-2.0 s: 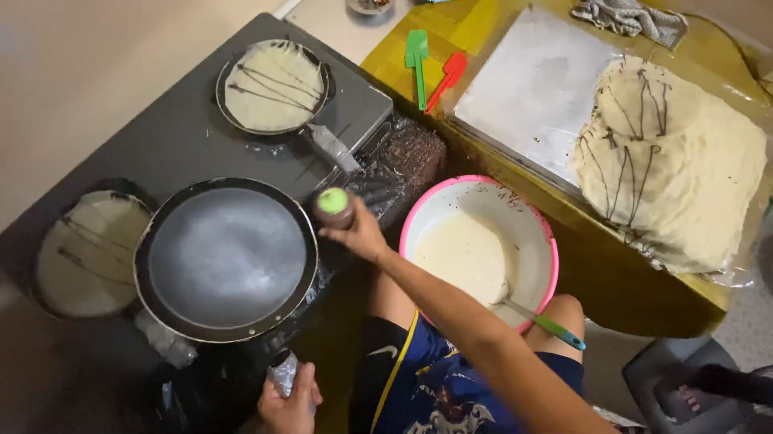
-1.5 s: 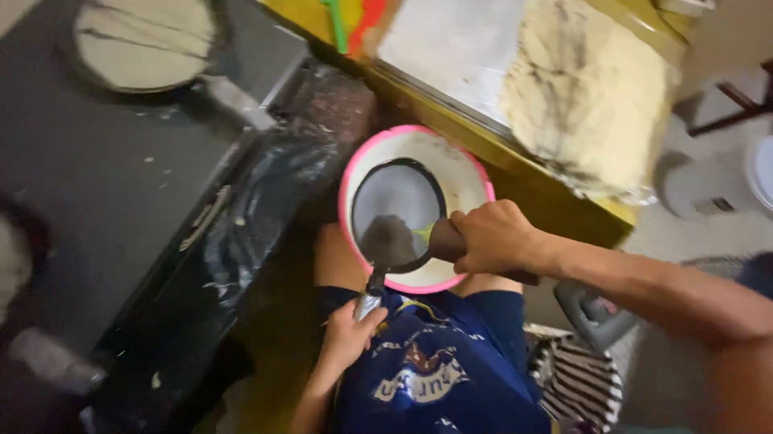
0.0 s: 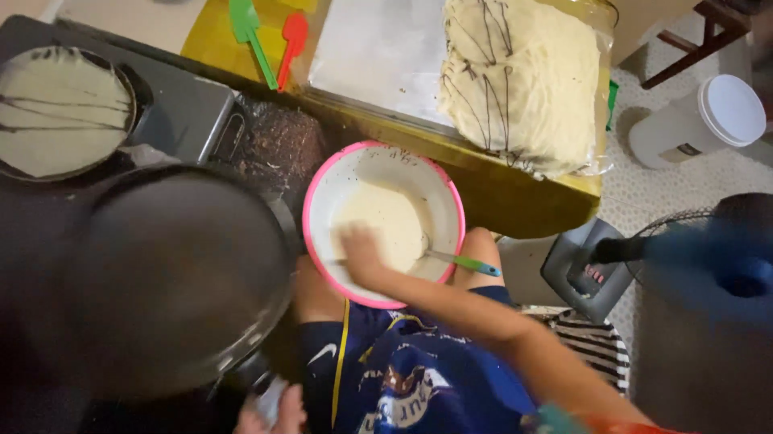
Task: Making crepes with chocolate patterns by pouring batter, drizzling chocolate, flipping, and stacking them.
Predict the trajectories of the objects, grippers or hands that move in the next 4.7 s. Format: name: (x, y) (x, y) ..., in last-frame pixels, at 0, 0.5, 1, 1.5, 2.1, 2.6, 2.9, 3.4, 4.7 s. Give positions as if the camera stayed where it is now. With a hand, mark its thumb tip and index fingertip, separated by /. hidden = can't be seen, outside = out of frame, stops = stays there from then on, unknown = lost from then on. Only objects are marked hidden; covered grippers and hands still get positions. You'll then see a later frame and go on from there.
black crepe pan with wrapped handle: (169, 283) (363, 224) (366, 208) (339, 200) (380, 181) (402, 217) (398, 204) (414, 207) (371, 215)
ladle with green handle: (457, 259) (450, 235) (453, 229) (435, 197) (433, 214) (443, 204) (478, 203) (478, 191) (452, 240)
left hand: (314, 380)/(292, 379) (351, 308)/(328, 322) (346, 277)/(336, 293) (333, 276)/(336, 294) (377, 262)/(380, 279) (382, 281)/(366, 305) (381, 294)/(376, 306) (393, 298)/(390, 310) (350, 296)/(330, 305)
right hand: (345, 266)/(345, 234) (488, 245)/(486, 246) (502, 253)/(496, 232) (491, 227)/(480, 204) (493, 247)/(480, 222) (484, 240)/(479, 217) (523, 243)/(522, 214) (526, 236)/(523, 206) (486, 268)/(483, 254)

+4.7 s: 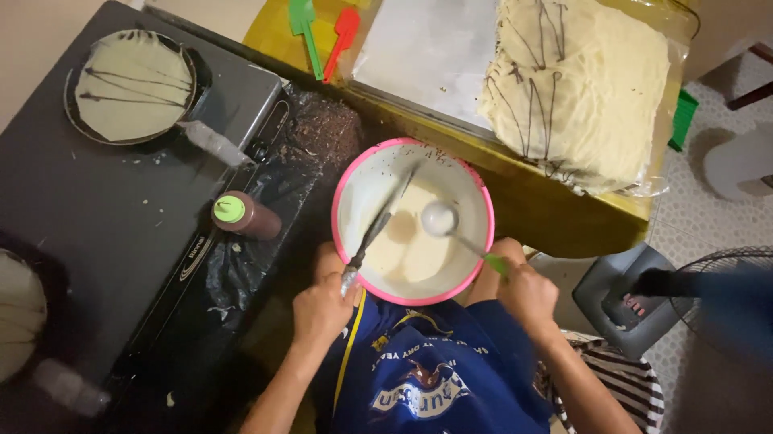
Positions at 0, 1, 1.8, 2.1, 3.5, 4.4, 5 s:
black crepe pan with wrapped handle: (389, 211) (380, 177) (132, 94) stops
black crepe pan with wrapped handle: (132, 87) (125, 87) (433, 94) (580, 1) (73, 290) (415, 220) (129, 254)
chocolate squeeze bottle with green cap: (246, 216) (246, 216) (246, 216) (246, 216) (236, 209) (470, 221) (289, 195)
ladle with green handle: (471, 246) hidden (483, 275) stops
left hand: (358, 285)/(338, 291) (377, 263)/(375, 282) (209, 130)/(230, 140) (219, 158)/(263, 156) (211, 371)/(228, 378) (405, 309)/(398, 328) (295, 369)/(299, 370)
right hand: (503, 280)/(502, 265) (203, 128)/(207, 150) (496, 175)/(494, 190) (578, 130)/(591, 101) (235, 237)/(254, 191) (477, 250)/(492, 219) (295, 225)/(293, 198)

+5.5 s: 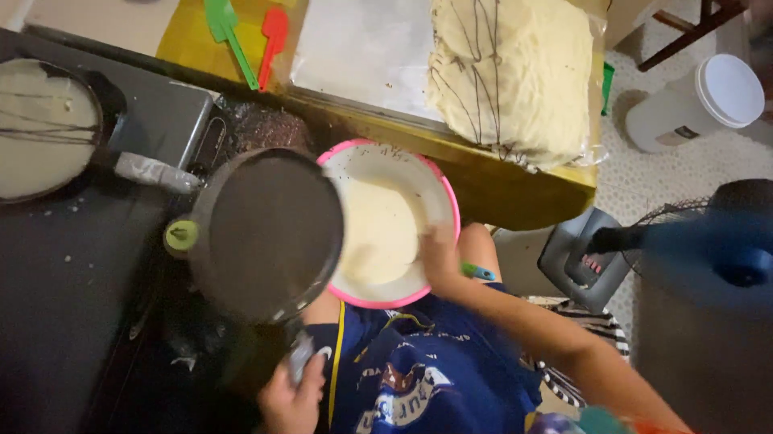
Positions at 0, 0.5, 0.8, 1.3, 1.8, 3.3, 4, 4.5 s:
black crepe pan with wrapped handle: (268, 235) (363, 218) (355, 218) (319, 205) (339, 189) (370, 220) (344, 230) (308, 261)
ladle with green handle: (473, 270) (454, 233) (449, 227) (413, 193) (418, 215) (445, 237) (429, 256) (453, 258)
left hand: (315, 359)/(307, 359) (333, 300)/(308, 318) (332, 282)/(320, 299) (316, 268)/(321, 290) (367, 280)/(372, 293) (336, 301)/(314, 314) (330, 294)/(330, 299) (249, 314)/(243, 309)
right hand: (424, 226)/(427, 216) (491, 244)/(485, 241) (499, 250)/(494, 228) (474, 225)/(459, 201) (491, 249)/(473, 229) (484, 259)/(480, 247) (421, 268)/(419, 239) outside

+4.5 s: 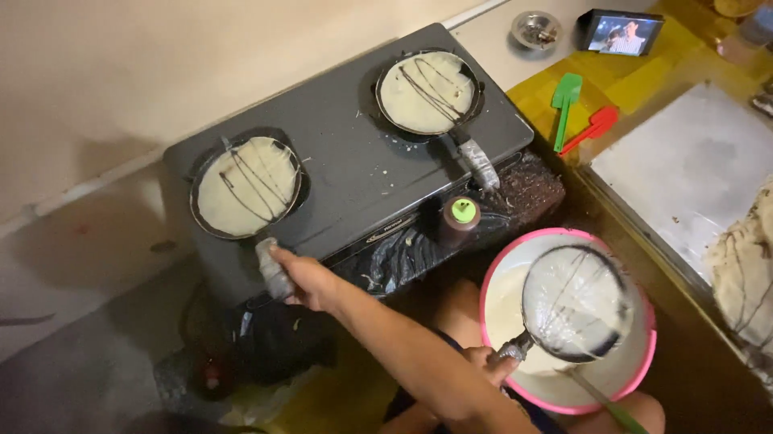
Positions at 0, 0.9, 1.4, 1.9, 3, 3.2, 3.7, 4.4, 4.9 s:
black crepe pan with wrapped handle: (577, 303) (253, 179) hidden hidden (274, 199) stops
black crepe pan with wrapped handle: (246, 186) (629, 242) outside outside (540, 284) (503, 297) (593, 344) (294, 199) (468, 260)
chocolate squeeze bottle with green cap: (459, 221) (459, 221) (459, 221) (459, 221) (559, 237) (667, 319) (651, 409) (469, 241) (420, 223)
left hand: (450, 294)/(444, 287) (260, 245)/(282, 256) unknown
right hand: (273, 244)/(265, 264) (682, 379)/(646, 354) outside outside (556, 234)/(557, 231) (631, 332)/(668, 313) (643, 433)/(675, 410) (464, 265)/(488, 232) (557, 378)/(572, 357)

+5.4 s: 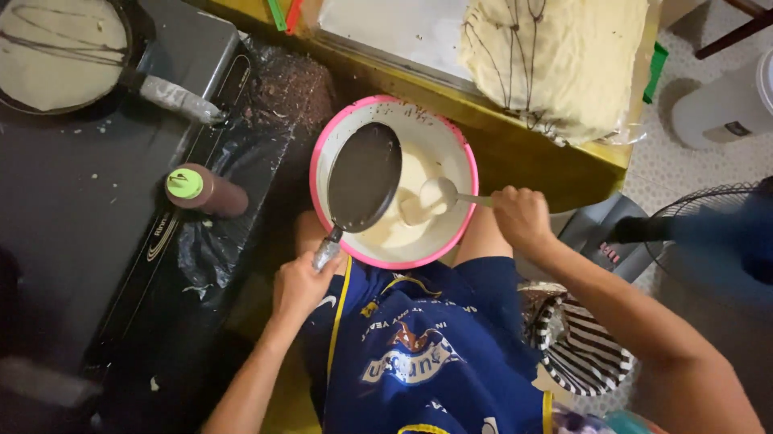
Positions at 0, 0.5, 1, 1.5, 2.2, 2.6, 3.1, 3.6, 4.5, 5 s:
black crepe pan with wrapped handle: (58, 48) (58, 48) (58, 48) (58, 48) (58, 48) (58, 48) (58, 48) (58, 48) outside (430, 45)
black crepe pan with wrapped handle: (365, 177) (379, 170) (356, 163) (385, 133) (416, 174) (433, 162) (371, 147) (385, 169) (247, 59) (61, 54)
ladle with green handle: (471, 199) (453, 187) (443, 149) (439, 176) (480, 158) (458, 143) (463, 169) (456, 225) (467, 228) (467, 228)
left hand: (341, 261)/(315, 272) (352, 233)/(340, 246) (337, 235)/(341, 254) (385, 228)/(383, 241) (385, 252)/(380, 264) (417, 263)/(411, 272) (359, 237)/(344, 247) (335, 232)/(324, 233) (282, 173)/(289, 187) (150, 98)/(182, 112)
right hand: (507, 211)/(505, 212) (504, 215)/(495, 194) (500, 185)/(488, 162) (510, 217)/(497, 197) (519, 206)/(516, 178) (522, 192)/(503, 168) (502, 211)/(506, 187) (479, 238)/(483, 239) (163, 41)/(154, 61) (490, 130)/(482, 141)

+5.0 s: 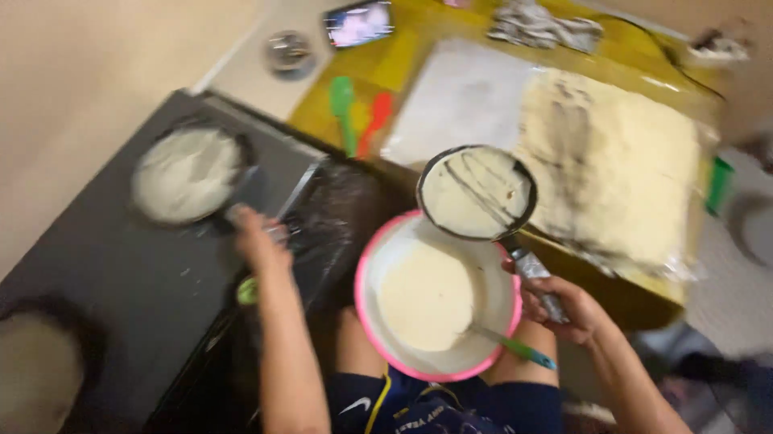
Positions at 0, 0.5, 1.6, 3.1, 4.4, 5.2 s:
black crepe pan with wrapped handle: (477, 193) (581, 132) (151, 325) (368, 281) (408, 264) (390, 291)
chocolate squeeze bottle with green cap: (250, 293) (250, 293) (276, 295) (466, 282) (282, 280) (282, 280)
left hand: (241, 209)/(262, 218) (327, 293)/(378, 295) (256, 429)/(258, 429) (379, 393)/(373, 404) (403, 398)/(394, 393) (368, 381)/(355, 398)
right hand: (531, 272)/(523, 280) (629, 214)/(636, 181) (284, 334)/(300, 270) (437, 290)/(473, 252) outside (544, 343)/(537, 346)

